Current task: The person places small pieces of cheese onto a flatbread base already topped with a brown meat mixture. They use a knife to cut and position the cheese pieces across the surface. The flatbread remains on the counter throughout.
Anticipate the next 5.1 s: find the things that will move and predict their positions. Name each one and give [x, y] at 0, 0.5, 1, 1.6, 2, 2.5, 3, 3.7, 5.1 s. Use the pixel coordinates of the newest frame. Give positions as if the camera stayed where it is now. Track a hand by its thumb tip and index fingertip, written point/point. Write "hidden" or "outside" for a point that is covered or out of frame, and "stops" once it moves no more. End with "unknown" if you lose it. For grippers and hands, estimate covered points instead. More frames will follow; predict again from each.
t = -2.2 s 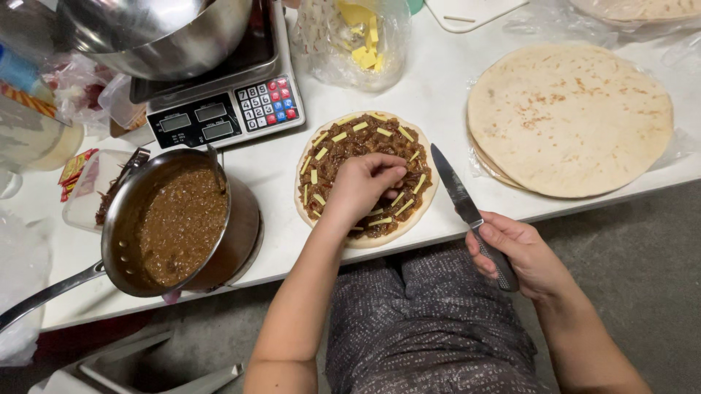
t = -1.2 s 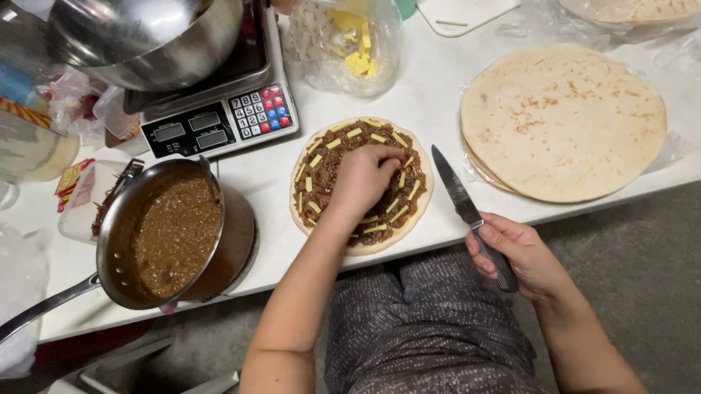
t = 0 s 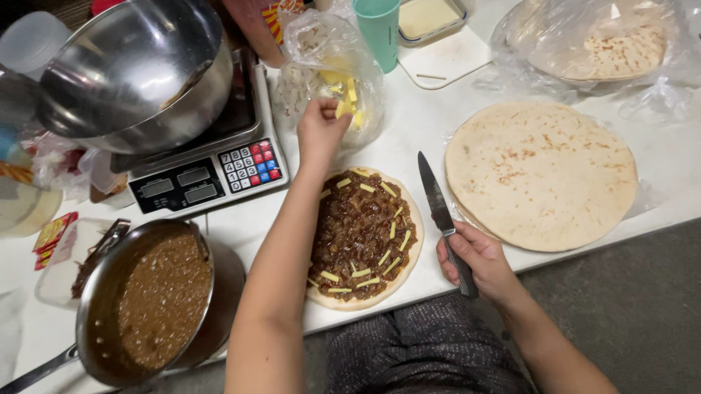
knife with dark handle: [448, 230] [405, 250] [403, 269] [417, 248] [444, 238] [431, 272] [407, 321] [402, 292] [435, 305]
yellow cheese chunk: [343, 108] [348, 216] [349, 234] [361, 218] [340, 113] hidden hidden hidden hidden
thin cheese strip: hidden hidden hidden hidden [412, 200] [388, 212] [340, 252] [354, 252] [375, 254]
left hand: [348, 114]/[339, 104] [353, 222]/[350, 201] [357, 244]/[354, 220] [371, 226]/[369, 204] [350, 112]/[339, 98] [362, 212]/[380, 195] [333, 262]/[342, 242] [356, 261]/[357, 238] [378, 260]/[384, 248]
right hand: [456, 239]/[443, 244] [422, 283]/[411, 250] [421, 298]/[406, 264] [427, 269]/[416, 239] [452, 267]/[446, 237] [445, 290]/[423, 272] [422, 326]/[395, 316] [415, 318]/[401, 284] [448, 312]/[428, 313]

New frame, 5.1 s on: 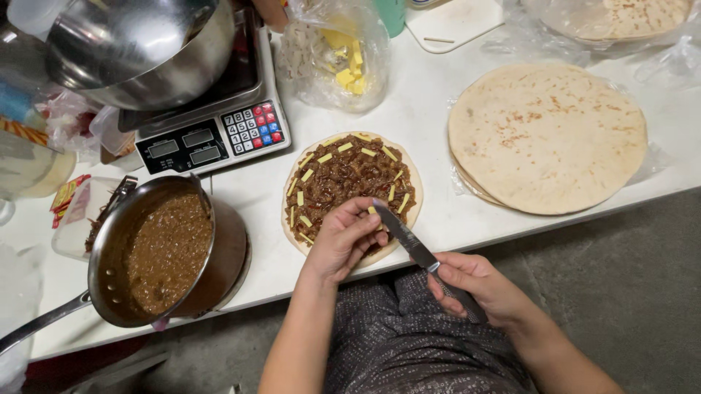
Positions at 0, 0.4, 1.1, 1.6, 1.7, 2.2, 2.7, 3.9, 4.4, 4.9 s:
knife with dark handle: [430, 264] [470, 242] [473, 241] [402, 233] [398, 234] [392, 233] [405, 249] [446, 241] [400, 226] [392, 230]
thin cheese strip: [372, 211] [371, 167] [365, 155] [358, 195] [356, 196] [352, 199] [354, 206] hidden [345, 186] [348, 190]
left hand: [375, 217]/[382, 206] [381, 173]/[380, 166] [377, 157]/[372, 152] [356, 197]/[356, 180] [355, 200]/[355, 183] [353, 205]/[353, 187] [353, 210]/[357, 193] [330, 151]/[327, 137] [342, 188]/[344, 170] [347, 196]/[345, 177]
right hand: [443, 270]/[424, 271] [479, 249]/[453, 237] [483, 248]/[456, 237] [415, 261]/[405, 228] [409, 260]/[400, 227] [407, 258]/[394, 228] [415, 263]/[399, 240] [458, 248]/[435, 232] [410, 252]/[401, 223] [400, 253]/[390, 223]

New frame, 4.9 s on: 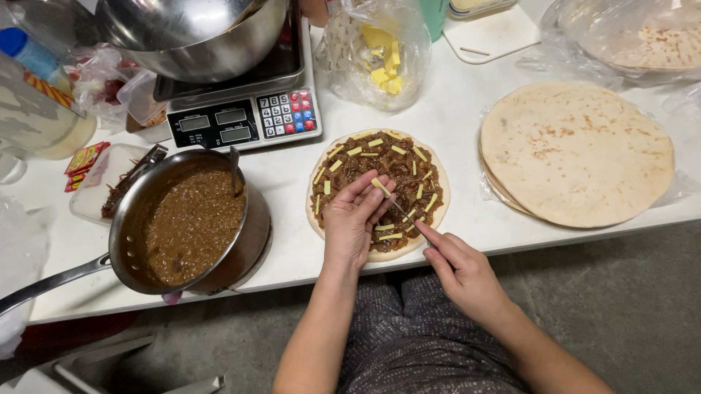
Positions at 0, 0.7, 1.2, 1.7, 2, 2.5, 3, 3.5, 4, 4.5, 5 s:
knife with dark handle: [421, 229] [422, 226] [425, 255] [455, 242] [455, 242] [423, 244] [413, 233] [417, 227] [434, 224] [433, 222] [416, 260]
thin cheese strip: [379, 185] [375, 190] [360, 201] [362, 196] [363, 192] [364, 187] [371, 191] [373, 190] [398, 183] [397, 182] [379, 190]
thin cheese strip: hidden [385, 186] [372, 177] [360, 168] [353, 164] stops
left hand: [378, 190]/[376, 173] [375, 192]/[375, 176] [364, 200]/[365, 190] [347, 161]/[349, 152] [348, 161]/[348, 150] [362, 186]/[363, 170] [366, 194]/[366, 178] [362, 194]/[362, 182] [337, 182]/[334, 175] [335, 178]/[333, 170] [356, 210]/[363, 198]
right hand: [426, 252]/[419, 222] [429, 251]/[421, 220] [435, 259]/[412, 250] [468, 248]/[444, 237] [467, 247]/[443, 235] [429, 260]/[417, 235] [418, 255]/[409, 225] [422, 247]/[413, 217] [440, 246]/[433, 215] [440, 247]/[433, 217] [429, 266]/[405, 256]

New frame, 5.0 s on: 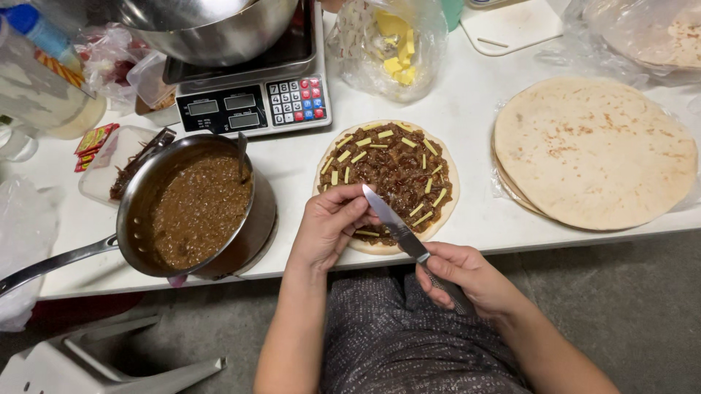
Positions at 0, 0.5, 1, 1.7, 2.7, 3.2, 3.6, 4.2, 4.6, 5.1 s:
knife with dark handle: [421, 255] [448, 237] [459, 225] [479, 176] [450, 194] [446, 205] [451, 190] [483, 192] [463, 227] [437, 254]
yellow cheese chunk: hidden hidden hidden hidden [399, 148] [401, 152] [408, 144] [392, 61] hidden hidden
thin cheese strip: [385, 183] [366, 190] [347, 197] stops
thin cheese strip: hidden hidden hidden hidden hidden hidden hidden [457, 138] [433, 150] [384, 194]
left hand: [362, 201]/[369, 189] [341, 194]/[352, 185] [337, 188]/[346, 183] [396, 67]/[402, 65] [397, 152]/[398, 136] [403, 160]/[403, 142] [413, 152]/[414, 133] [405, 59]/[398, 34] [407, 148]/[422, 130] [380, 198]/[385, 173]
right hand: [433, 261]/[409, 250] [459, 243]/[434, 231] [469, 232]/[450, 227] [486, 180]/[465, 167] [452, 212]/[447, 185] [448, 224]/[444, 193] [454, 210]/[449, 180] [485, 216]/[485, 186] [475, 232]/[449, 222] [451, 252]/[419, 252]

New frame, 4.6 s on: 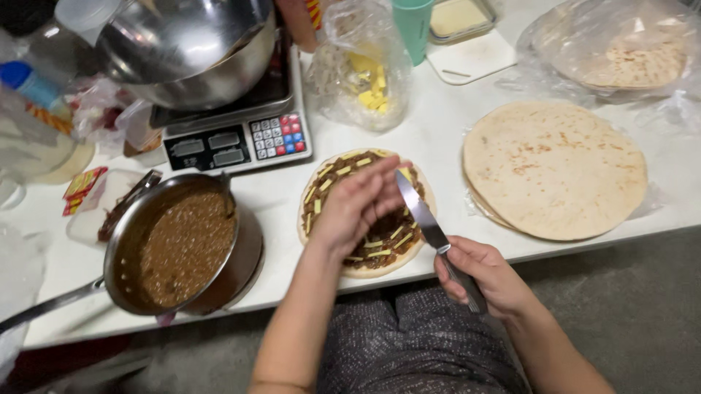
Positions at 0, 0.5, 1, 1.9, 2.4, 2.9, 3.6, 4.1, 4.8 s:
knife with dark handle: [441, 246] [418, 274] [406, 263] [406, 262] [408, 279] [420, 282] [473, 251] [476, 253] [448, 258]
thin cheese strip: [406, 175] [363, 220] [355, 220] [354, 225] [355, 238] [346, 244] hidden hidden [358, 210]
left hand: [380, 176]/[393, 158] [359, 224]/[363, 200] [358, 226]/[359, 208] [358, 229]/[357, 213] [352, 239]/[358, 224] [367, 237]/[371, 228] [372, 179]/[385, 175] [374, 173]/[381, 166] [348, 220]/[349, 198]
right hand: [453, 251]/[428, 242] [431, 271]/[401, 274] [412, 282]/[404, 252] [409, 276]/[399, 247] [415, 287]/[396, 282] [429, 280]/[403, 282] [484, 254]/[456, 247] [485, 255]/[456, 248] [457, 261]/[432, 257]

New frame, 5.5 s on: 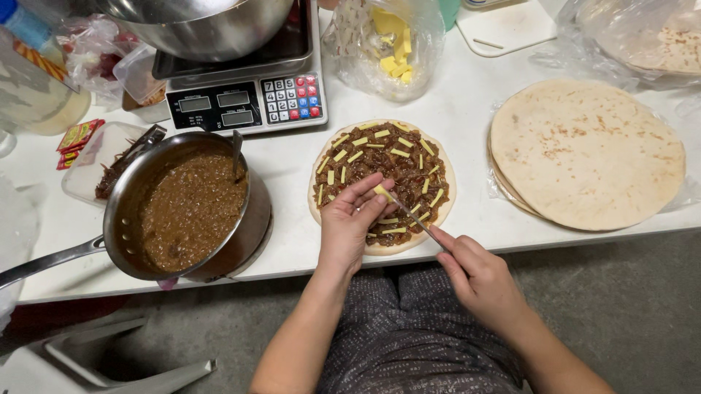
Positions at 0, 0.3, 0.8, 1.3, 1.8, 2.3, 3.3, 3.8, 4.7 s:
knife with dark handle: [430, 233] [430, 238] [430, 237] [434, 231] [440, 262] [473, 247] [487, 243] [454, 245] [432, 232]
thin cheese strip: [383, 193] [385, 194] [384, 196] [380, 194] [391, 220] hidden hidden [397, 175] [390, 188]
thin cheese strip: hidden hidden hidden hidden hidden [406, 193] [410, 174] stops
left hand: [383, 197]/[381, 177] [382, 196]/[380, 176] [381, 199]/[379, 178] [378, 194]/[378, 177] [387, 207]/[394, 198] [403, 189]/[409, 188] [408, 168]/[402, 161] [398, 180]/[403, 160] [389, 192]/[387, 171]
right hand: [438, 257]/[432, 226] [435, 258]/[428, 227] [434, 256]/[426, 226] [437, 250]/[433, 221] [451, 262]/[423, 261] [482, 251]/[452, 247] [497, 244]/[467, 237] [461, 260]/[444, 242] [436, 250]/[432, 222]

